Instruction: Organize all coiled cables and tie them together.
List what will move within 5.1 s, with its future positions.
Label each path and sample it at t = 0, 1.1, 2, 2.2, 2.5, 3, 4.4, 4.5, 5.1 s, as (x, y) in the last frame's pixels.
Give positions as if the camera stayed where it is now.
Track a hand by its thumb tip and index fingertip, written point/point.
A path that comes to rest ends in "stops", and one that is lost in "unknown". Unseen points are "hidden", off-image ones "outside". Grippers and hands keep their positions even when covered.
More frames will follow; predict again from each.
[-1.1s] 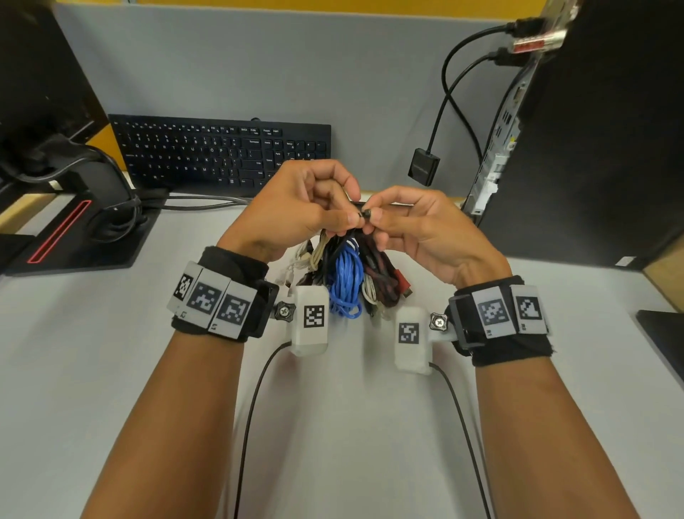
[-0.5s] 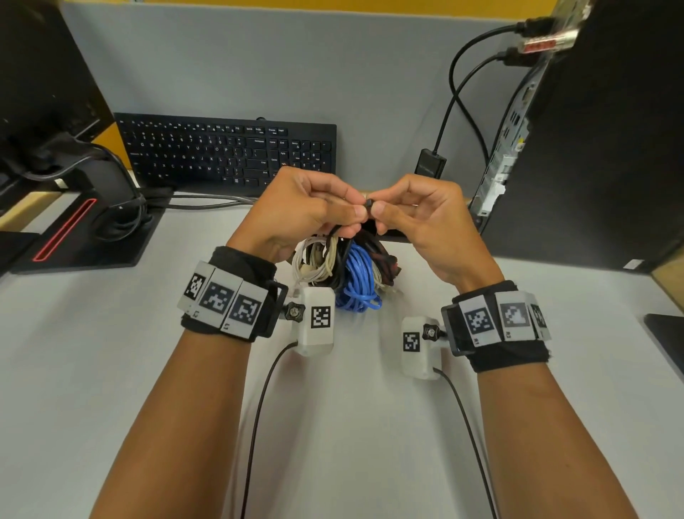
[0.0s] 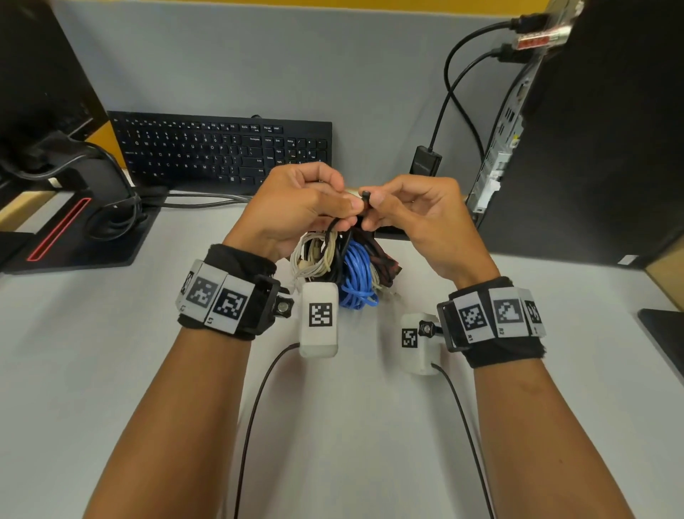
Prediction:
bundle of coiled cables: (348, 264) (347, 268) (344, 269) (343, 272) (345, 277) (355, 316) (391, 328) (394, 328) (405, 330)
black zip tie: (364, 200) (365, 204) (360, 210) (358, 211) (353, 209) (364, 225) (430, 239) (434, 238) (439, 218)
left hand: (358, 210)/(344, 191) (355, 215)/(330, 195) (364, 220)/(355, 189) (362, 219)/(350, 200) (353, 213)/(353, 196) (355, 237)/(359, 233) (404, 269)/(401, 265) (407, 273)/(403, 270) (416, 289)/(408, 281)
right hand: (372, 200)/(363, 193) (371, 202)/(362, 195) (363, 219)/(362, 211) (356, 217)/(359, 213) (362, 215)/(358, 216) (382, 226)/(374, 222) (405, 250)/(407, 278) (411, 248)/(413, 279) (417, 232)/(437, 266)

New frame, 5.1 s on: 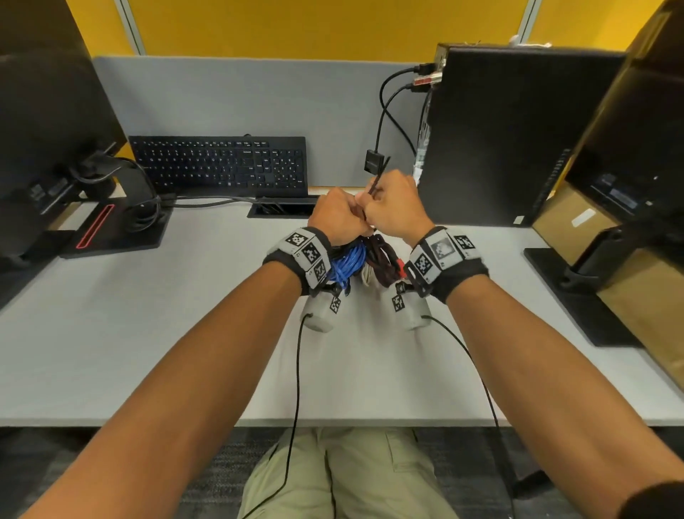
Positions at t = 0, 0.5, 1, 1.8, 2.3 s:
bundle of coiled cables: (362, 258) (363, 255) (366, 241) (346, 231) (338, 236)
black zip tie: (375, 184) (373, 180) (377, 173) (373, 184) (384, 204)
left hand: (367, 232)/(362, 228) (375, 275)/(352, 224) (378, 238)/(346, 216) (350, 230)/(322, 203) (344, 242)/(327, 212)
right hand: (364, 194)/(376, 211) (358, 187)/(362, 200) (362, 176)/(359, 187) (362, 188)/(357, 197) (374, 210)/(371, 213)

